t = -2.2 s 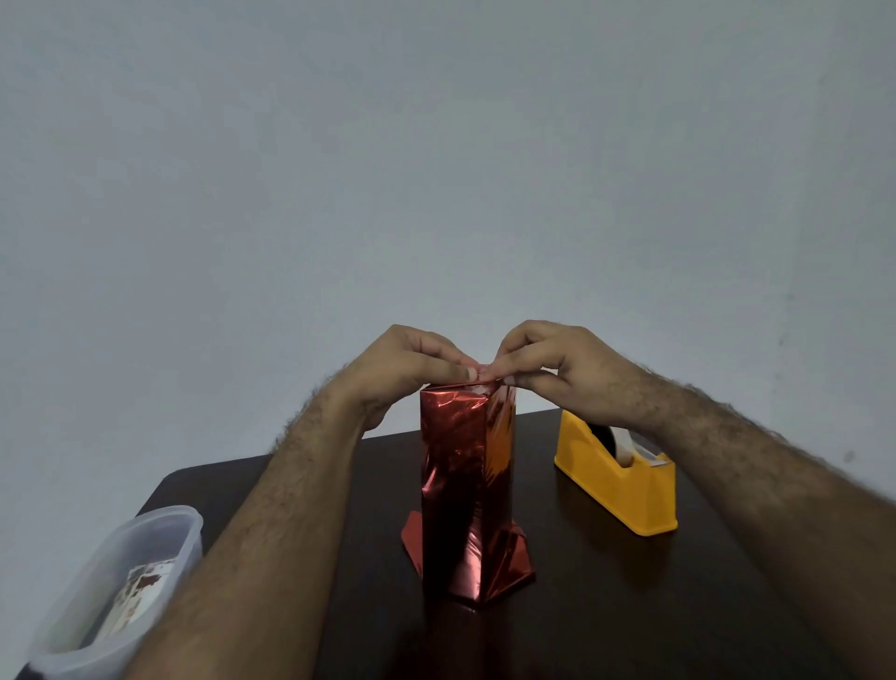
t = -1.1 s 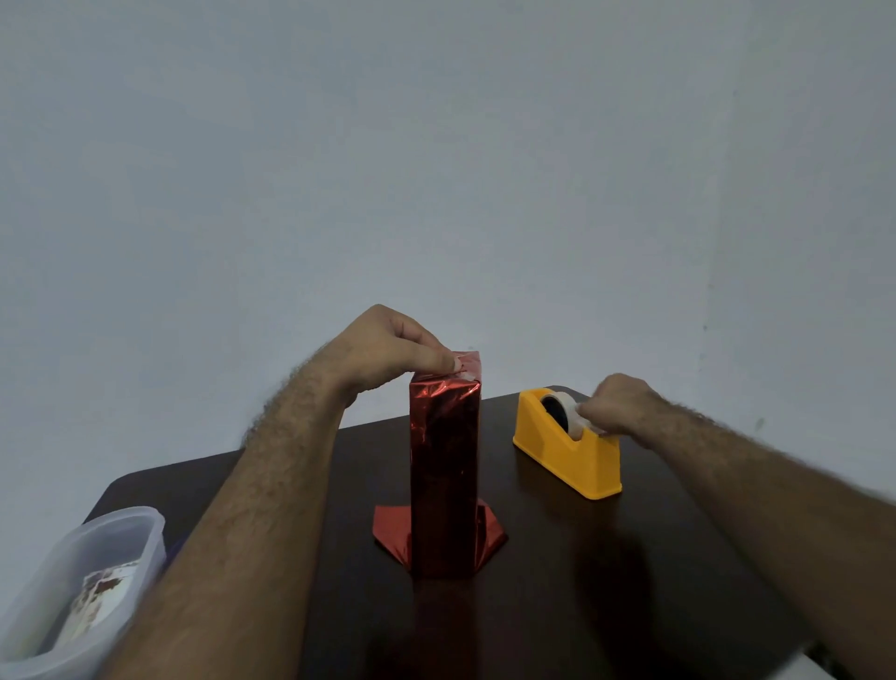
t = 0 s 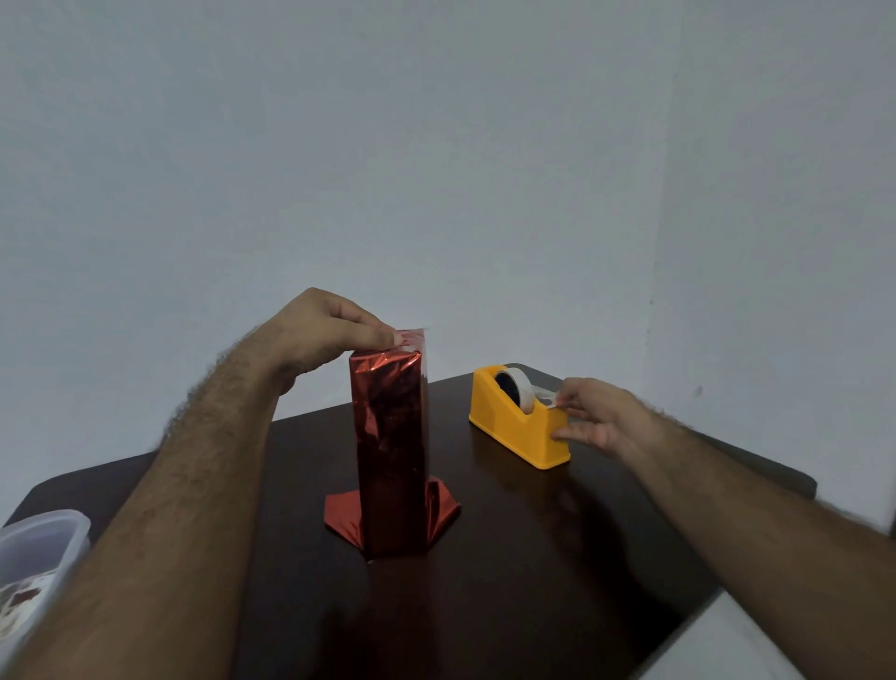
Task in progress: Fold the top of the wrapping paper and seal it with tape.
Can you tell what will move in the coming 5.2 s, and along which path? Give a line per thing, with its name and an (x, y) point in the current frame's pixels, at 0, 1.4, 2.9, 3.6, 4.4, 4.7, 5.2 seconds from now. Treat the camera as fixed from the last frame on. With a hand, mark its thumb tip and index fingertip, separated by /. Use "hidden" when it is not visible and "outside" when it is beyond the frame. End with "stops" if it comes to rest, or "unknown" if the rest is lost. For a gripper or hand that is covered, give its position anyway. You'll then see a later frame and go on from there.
piece of clear tape: hidden (409, 290) (415, 343) hidden hidden hidden hidden
left hand: (394, 341)/(392, 341) (401, 341)/(396, 340) (407, 339)/(406, 341) (407, 338)/(406, 342) (405, 338)/(405, 341) (399, 339)/(399, 340) (399, 322)/(407, 310)
right hand: (554, 407)/(555, 400) (417, 294)/(415, 289) (427, 335)/(432, 332) (422, 346)/(433, 339) (429, 310)/(448, 329) (401, 333)/(416, 347) (423, 345)/(409, 350)

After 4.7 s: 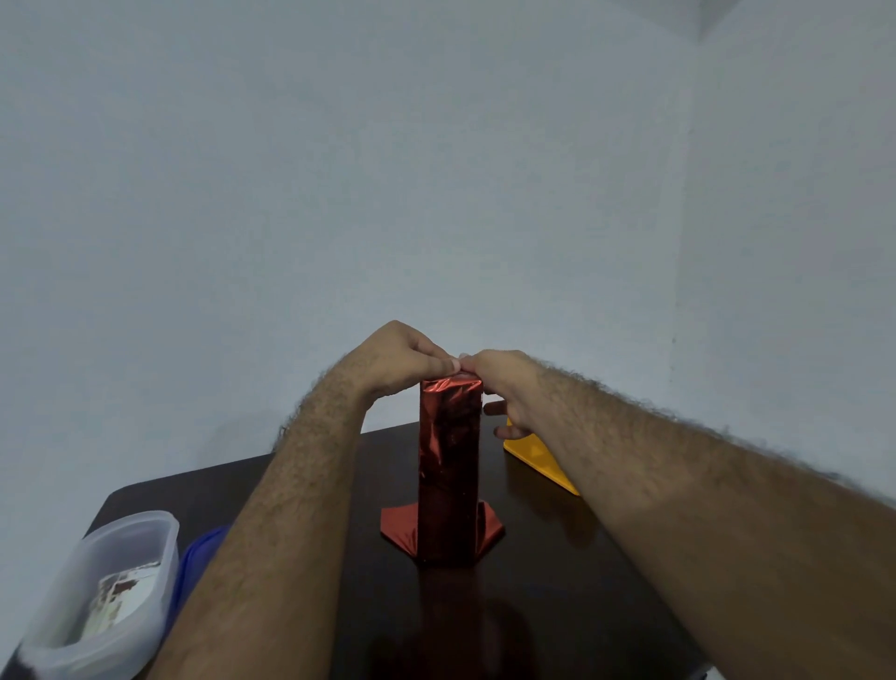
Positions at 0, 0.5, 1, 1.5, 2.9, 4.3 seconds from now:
box wrapped in red foil paper: (449, 467) (448, 461) (449, 454) (447, 433) stops
left hand: (455, 367)/(455, 368) (456, 351)/(463, 342) (460, 362)/(448, 359) (474, 407)/(453, 374) (456, 534)/(432, 463) (473, 473)/(431, 442)
right hand: (457, 361)/(468, 374) (477, 372)/(463, 377) (486, 371)/(481, 372) (495, 326)/(504, 367) (465, 391)/(458, 348) (469, 353)/(436, 344)

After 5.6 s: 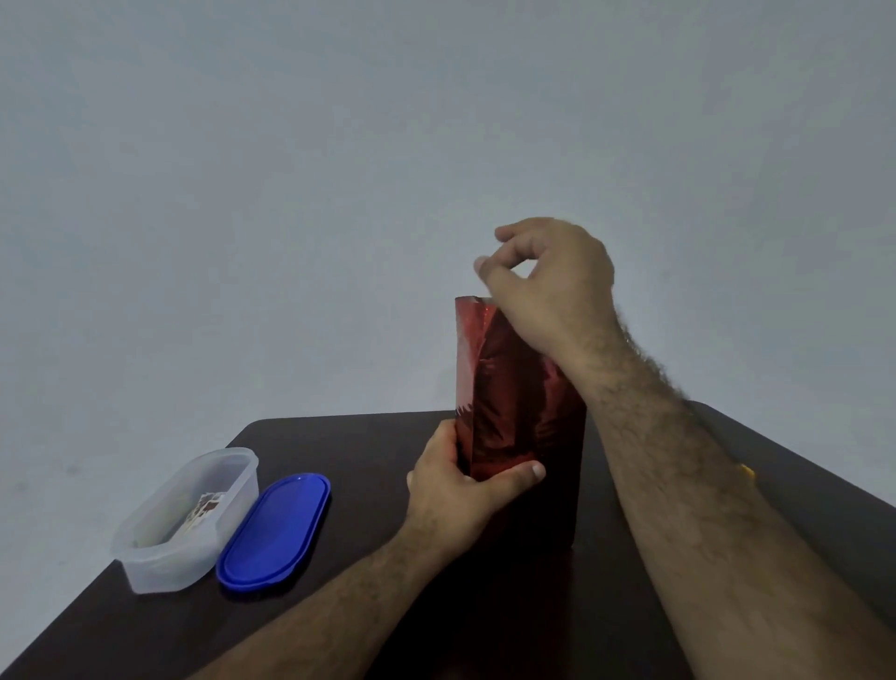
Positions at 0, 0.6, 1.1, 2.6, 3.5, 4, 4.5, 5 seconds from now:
box wrapped in red foil paper: (521, 421) (501, 415) (497, 414) (535, 457) stops
piece of clear tape: hidden hidden hidden hidden hidden (741, 483) (681, 438) hidden
left hand: (545, 471)/(492, 426) (517, 465)/(474, 425) (517, 464)/(470, 423) (751, 519)/(701, 464) (717, 499)/(689, 457) (698, 460)/(705, 474) (665, 449)/(671, 464) (584, 306)/(593, 328)
right hand: (479, 259)/(490, 282) (537, 310)/(564, 295) (591, 268)/(607, 253) (719, 461)/(720, 462) (743, 493)/(757, 497) (746, 484)/(743, 484) (680, 427)/(679, 415) (645, 255)/(626, 300)

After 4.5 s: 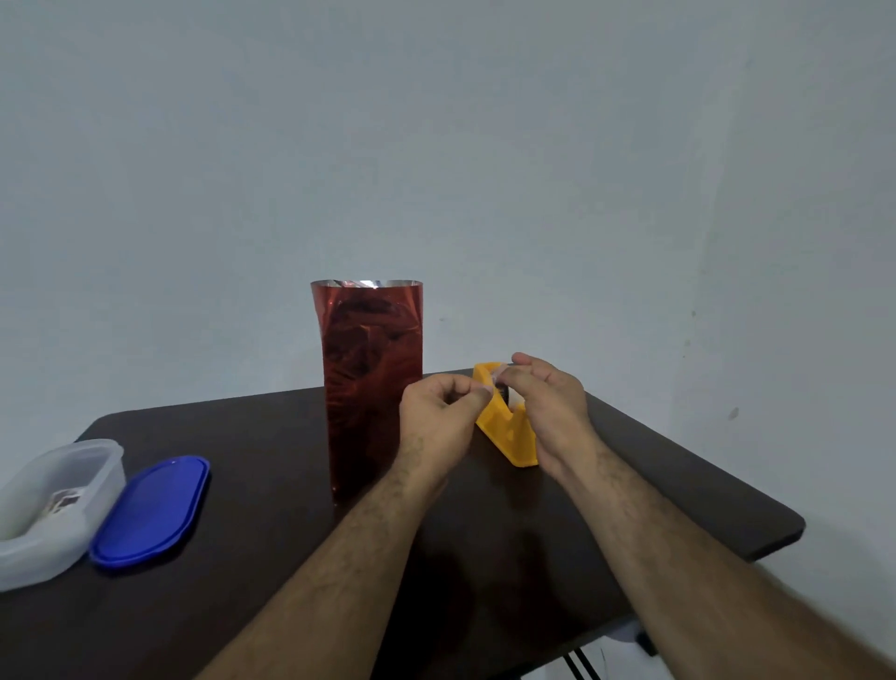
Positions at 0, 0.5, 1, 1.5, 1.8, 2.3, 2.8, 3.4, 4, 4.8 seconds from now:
box wrapped in red foil paper: (370, 386) (370, 386) (362, 377) (363, 384) (371, 389) (377, 391) (376, 390) (378, 393) (378, 392) (396, 378)
piece of clear tape: (494, 383) hidden hidden hidden (382, 281) (374, 304) hidden hidden hidden hidden
left hand: (485, 391)/(486, 401) (422, 291)/(428, 307) (266, 217)/(272, 217) (332, 233)/(338, 239) (383, 276)/(385, 280) (371, 305)/(372, 308) (372, 321)/(369, 324) (369, 322)/(364, 316) (374, 323)/(369, 273) (490, 298)/(493, 297)
right hand: (494, 375)/(494, 367) (461, 254)/(451, 286) (409, 300)/(400, 305) (368, 322)/(375, 309) (373, 324)/(380, 309) (375, 324)/(389, 305) (375, 326)/(392, 306) (377, 325)/(393, 307) (377, 326)/(393, 302) (496, 365)/(520, 339)

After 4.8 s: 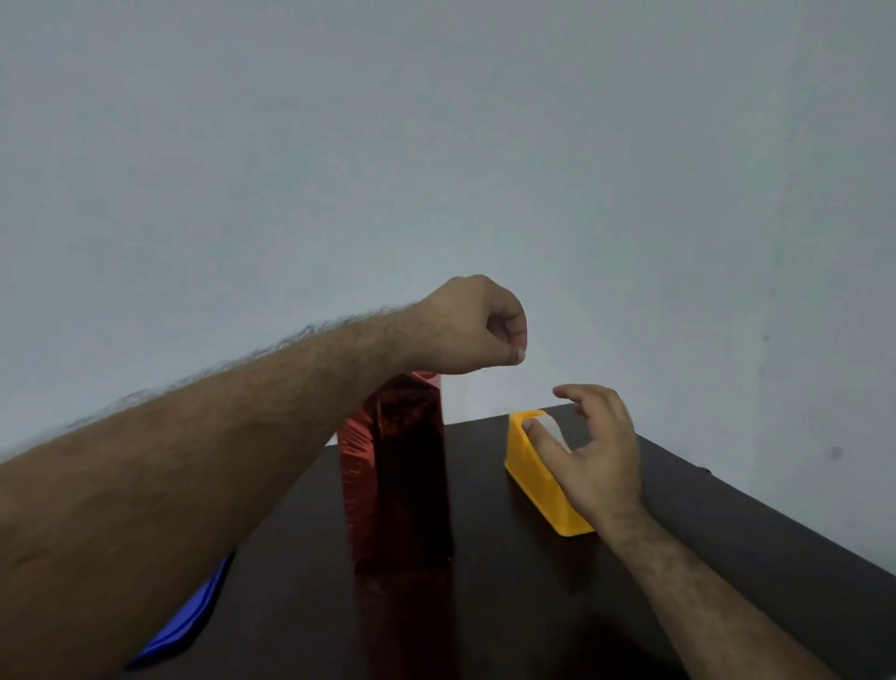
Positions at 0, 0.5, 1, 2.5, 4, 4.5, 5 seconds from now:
box wrapped in red foil paper: (398, 470) (398, 470) (398, 470) (398, 470) (398, 470) (379, 468) (382, 468)
left hand: (513, 350)/(516, 349) (551, 453)/(542, 465) (561, 465)/(566, 468) (576, 482)/(551, 471) (338, 327)/(348, 320) (343, 373)/(313, 356) (364, 370)/(359, 344)
right hand: (529, 422)/(555, 391) (544, 498)/(575, 481) (542, 496)/(575, 488) (562, 530)/(574, 500) (465, 317)/(458, 320) (373, 416)/(406, 350) (391, 399)/(406, 360)

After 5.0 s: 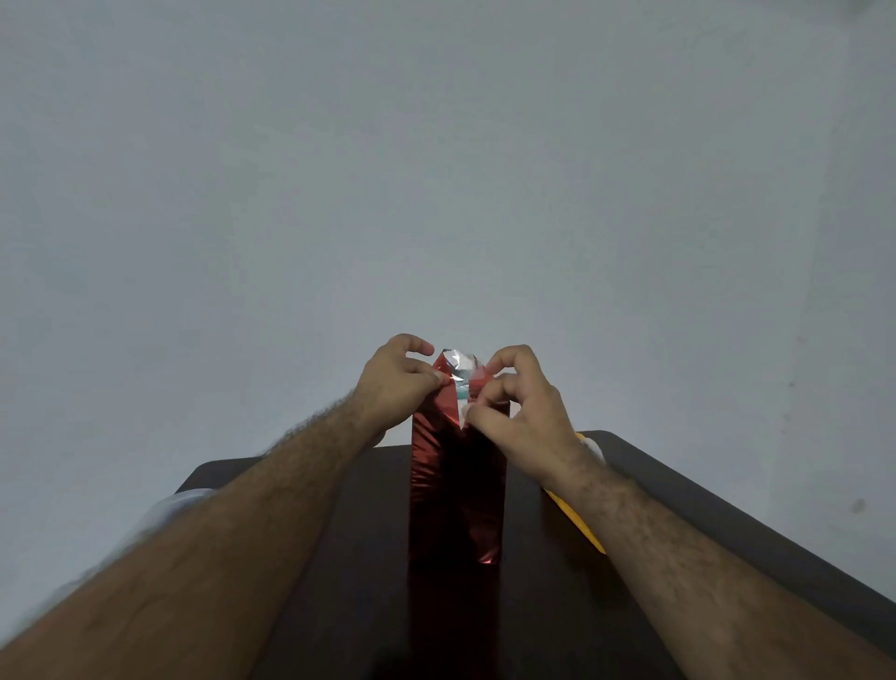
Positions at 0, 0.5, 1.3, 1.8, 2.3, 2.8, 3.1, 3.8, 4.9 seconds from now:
piece of clear tape: (483, 367) (486, 333) (463, 358) hidden hidden hidden hidden hidden hidden
left hand: (438, 380)/(434, 355) (409, 379)/(393, 363) (448, 384)/(423, 355) (440, 371)/(418, 351) (453, 390)/(420, 356) (453, 399)/(422, 354) (454, 401)/(421, 355) (455, 398)/(421, 355) (449, 395)/(425, 356)
right hand: (470, 408)/(489, 374) (479, 357)/(495, 334) (467, 350)/(468, 351) (455, 366)/(454, 363) (459, 375)/(462, 375) (457, 375)/(457, 378) (450, 390)/(455, 394) (453, 389)/(475, 378) (505, 370)/(526, 365)

